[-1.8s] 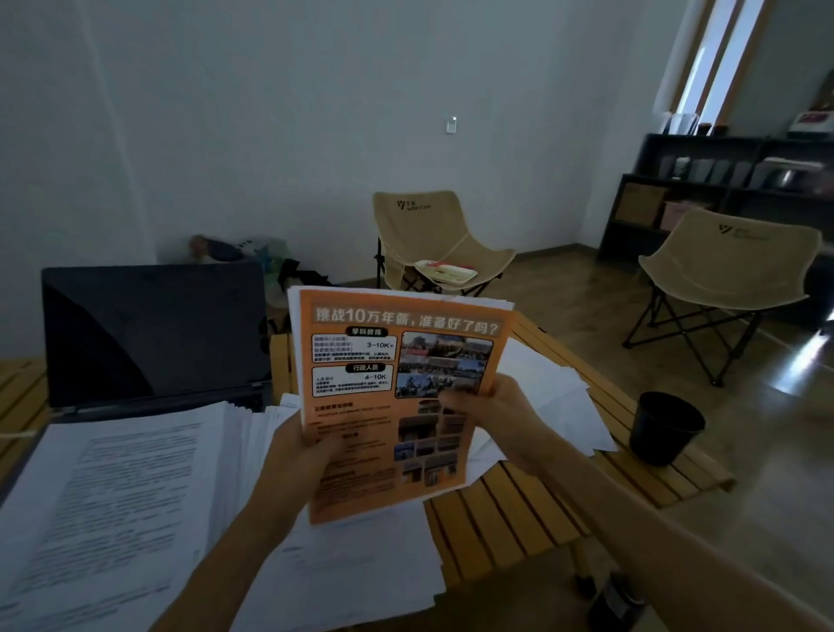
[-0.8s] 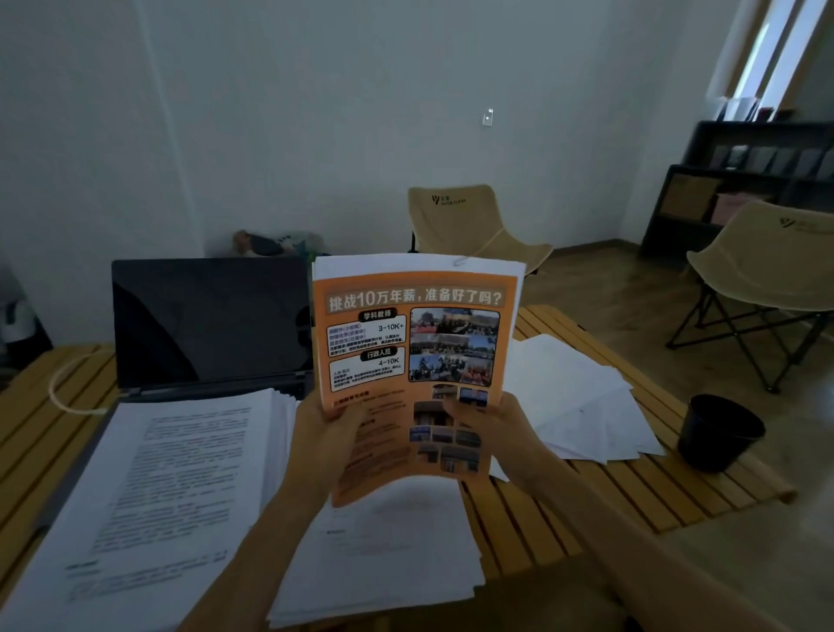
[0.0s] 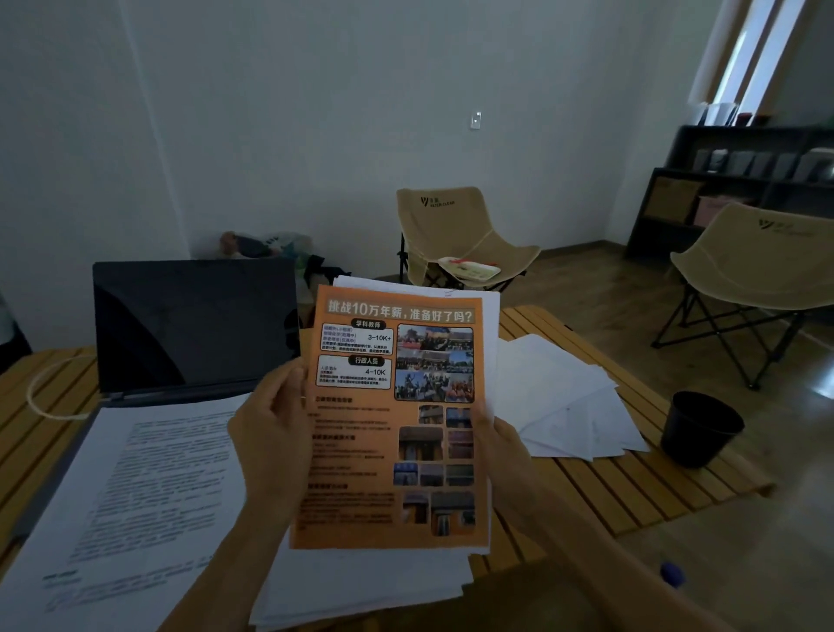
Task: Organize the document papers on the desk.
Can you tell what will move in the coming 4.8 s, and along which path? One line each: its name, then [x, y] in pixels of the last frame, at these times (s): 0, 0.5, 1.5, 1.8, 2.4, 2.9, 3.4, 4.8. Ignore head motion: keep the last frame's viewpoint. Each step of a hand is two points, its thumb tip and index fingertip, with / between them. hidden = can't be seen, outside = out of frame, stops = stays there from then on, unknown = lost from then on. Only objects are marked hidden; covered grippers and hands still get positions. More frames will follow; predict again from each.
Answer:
paper stack with orange flyer on top: [395, 414] [392, 429] [364, 494] [362, 489] [362, 489] [362, 489] [362, 489] hidden
resume with thin blue header: [537, 375] [537, 375] [537, 375] [513, 380] [553, 302] [533, 423] [407, 454] [376, 503]
left hand: [295, 369]/[312, 363] [315, 375]/[312, 379] [334, 444]/[326, 409] [367, 470]/[370, 440] [376, 459]/[374, 436] [436, 456]/[443, 447] [343, 454]/[350, 448] [433, 417]/[397, 383]
right hand: [475, 402]/[442, 422] [463, 413]/[442, 433] [427, 475]/[439, 493] [464, 438]/[496, 417] [608, 301]/[597, 317] [570, 332]/[567, 350] [447, 433]/[442, 435] [614, 266]/[597, 263]

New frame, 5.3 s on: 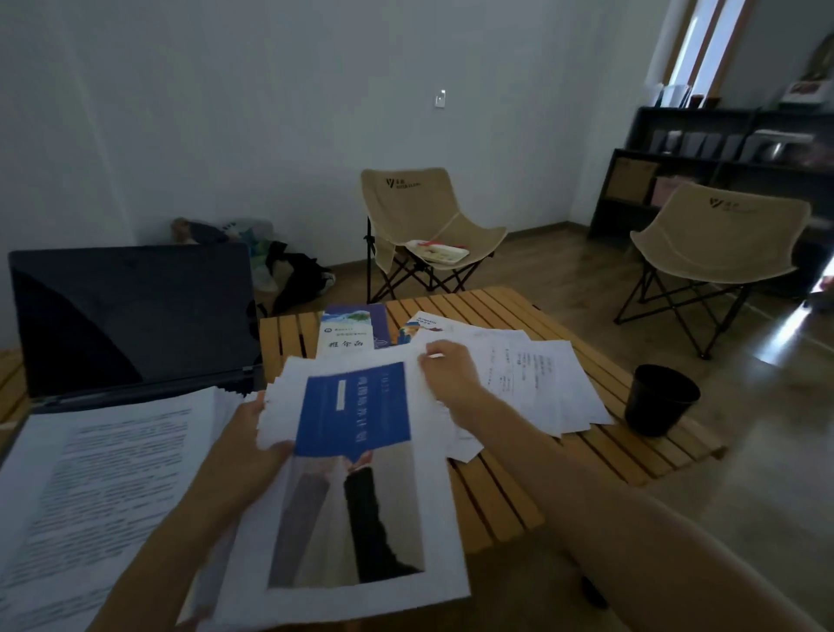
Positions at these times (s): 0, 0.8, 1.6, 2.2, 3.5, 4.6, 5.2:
printout with blue cover and hands photo: [352, 469] [333, 481] [333, 481] [333, 481] hidden hidden hidden
handwritten note sheet: [528, 381] [516, 388] [481, 347] [458, 439] [344, 478] [333, 481] [333, 481]
resume with dark blue sidebar: hidden hidden [519, 395] [519, 395] [519, 395] [521, 386] [465, 339]
left hand: [298, 440]/[274, 400] [293, 443]/[270, 397] [417, 465]/[389, 400] [370, 349]/[376, 364] [277, 428]/[277, 398] [375, 460]/[364, 426] [340, 386]/[335, 387]
right hand: [424, 356]/[418, 351] [512, 405]/[548, 394] [534, 324]/[537, 314] [538, 284]/[530, 284] [418, 461]/[419, 442] [484, 412]/[482, 406] [539, 376]/[529, 364]

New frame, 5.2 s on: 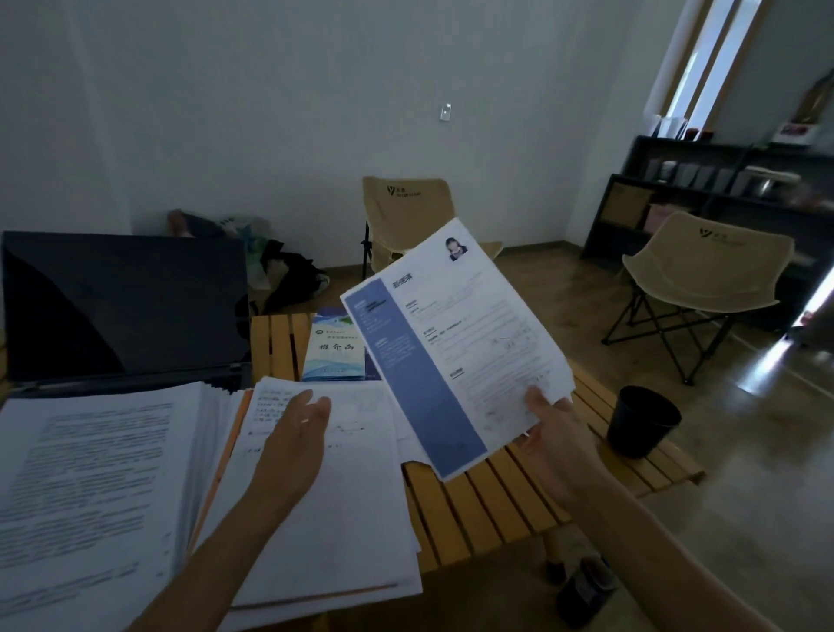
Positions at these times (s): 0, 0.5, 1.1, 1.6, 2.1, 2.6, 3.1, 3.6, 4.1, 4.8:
resume with dark blue sidebar: [456, 349] [329, 458] [317, 477] [317, 477] [317, 477] [317, 477] [317, 477] [317, 477] [317, 477] hidden
resume with black title: hidden [497, 391] [492, 393] [489, 392] [489, 389] [426, 322] [327, 498] [297, 485] stops
printed contract pages: hidden hidden hidden hidden hidden hidden [487, 396] [490, 388] [416, 357] [402, 399]
left hand: [329, 389]/[324, 390] [331, 442]/[323, 402] [330, 463]/[327, 430] [334, 462]/[330, 432] [338, 463]/[335, 435] [373, 396]/[369, 380] [327, 428]/[320, 396] [336, 451]/[336, 422] [372, 418]/[343, 386] [324, 365]/[322, 393]
right hand: [526, 391]/[517, 378] [368, 516]/[357, 505] [454, 413]/[467, 409] [471, 418]/[471, 416] [480, 422]/[474, 417] [506, 354]/[492, 354] [396, 440]/[398, 443] [468, 420]/[472, 406] [479, 356]/[476, 371] [482, 369]/[479, 376]

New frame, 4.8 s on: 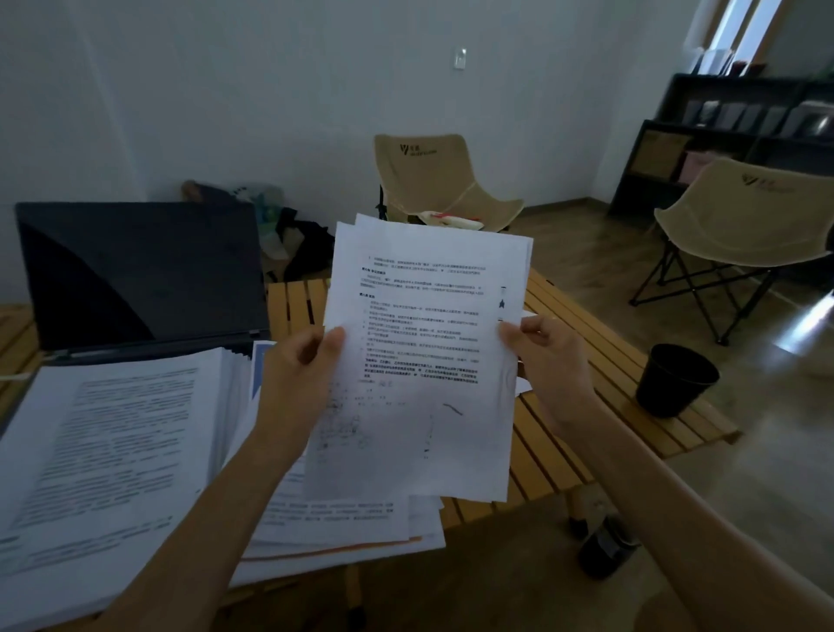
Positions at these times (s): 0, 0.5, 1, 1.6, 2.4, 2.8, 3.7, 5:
printed contract pages: [420, 358] [375, 357] [329, 468] [324, 456] stops
resume with lavender sidebar: hidden hidden [483, 353] [474, 349] [476, 347] [486, 349] [545, 303] [347, 433]
left hand: [339, 326]/[339, 355] [285, 332]/[285, 358] [292, 418]/[282, 368] [332, 421]/[328, 383] [343, 408]/[333, 383] [475, 390]/[445, 347] [445, 314]/[448, 328] [399, 391]/[419, 377]
right hand: [504, 328]/[501, 334] [504, 333]/[494, 341] [408, 400]/[412, 383] [465, 356]/[506, 351] [471, 352]/[512, 346] [568, 379]/[575, 363] [574, 328]/[549, 332] [539, 370]/[565, 361]

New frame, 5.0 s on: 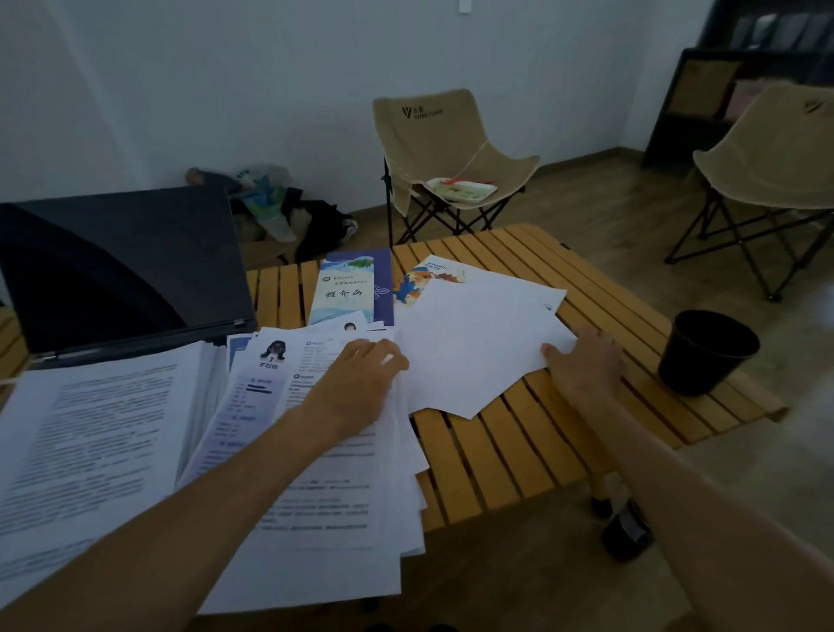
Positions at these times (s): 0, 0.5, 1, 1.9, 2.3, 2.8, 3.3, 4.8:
resume with dark section labels: [476, 339] [504, 328] [553, 284] [233, 470] [258, 494] stops
white sheet with faint text: hidden hidden [469, 356] [469, 356] [471, 346] [458, 277] [384, 370] [285, 464]
left hand: [385, 378]/[407, 362] [485, 374]/[471, 363] [442, 260]/[440, 252] [278, 326]/[282, 310] [304, 357]/[299, 330] [406, 283]/[401, 288] [288, 322]/[298, 316] [321, 338]/[310, 300]
right hand: [545, 346]/[576, 334] [596, 339]/[594, 325] [591, 286]/[581, 302] [485, 364]/[504, 356] [506, 366]/[521, 356] [558, 273]/[536, 288] [500, 339]/[488, 315] [379, 373]/[378, 374]

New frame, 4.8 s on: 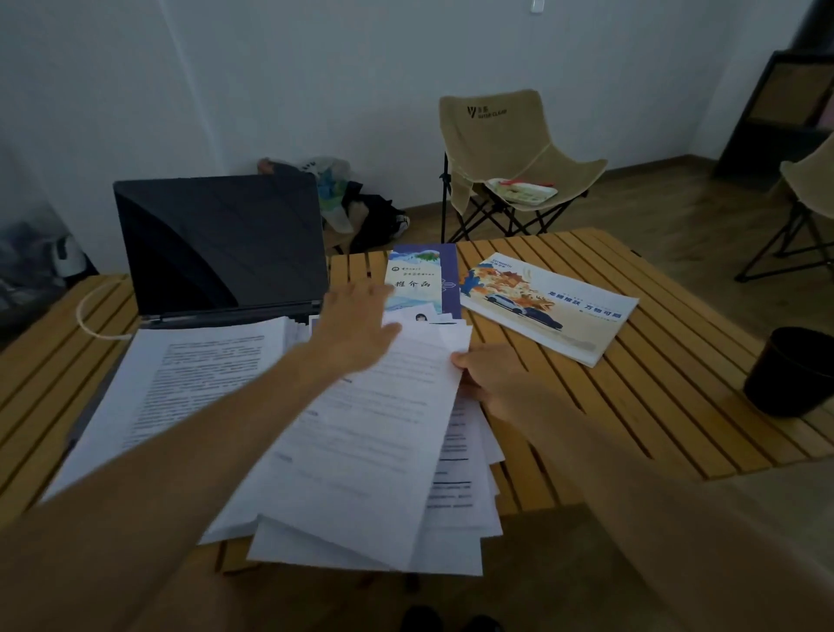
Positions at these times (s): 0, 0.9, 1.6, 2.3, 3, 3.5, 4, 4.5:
illustrated car brochure: [547, 308] [558, 315] [444, 420] [440, 430] [436, 441] [451, 486] [552, 353] [538, 371]
pile of white papers: hidden hidden hidden [367, 504] [417, 544] [423, 613] [368, 325] [361, 338]
left hand: [402, 322]/[393, 285] [404, 360]/[389, 329] [355, 369]/[324, 354] [370, 371]/[355, 364] [446, 352]/[413, 336] [451, 387]/[421, 349] [388, 288]/[390, 273] [381, 332]/[385, 321]
right hand: [451, 361]/[450, 362] [571, 295]/[585, 272] [438, 387]/[443, 402] [477, 389]/[498, 374] [536, 471]/[555, 504] [530, 508]/[529, 494] [615, 283]/[587, 257] [643, 302]/[642, 286]

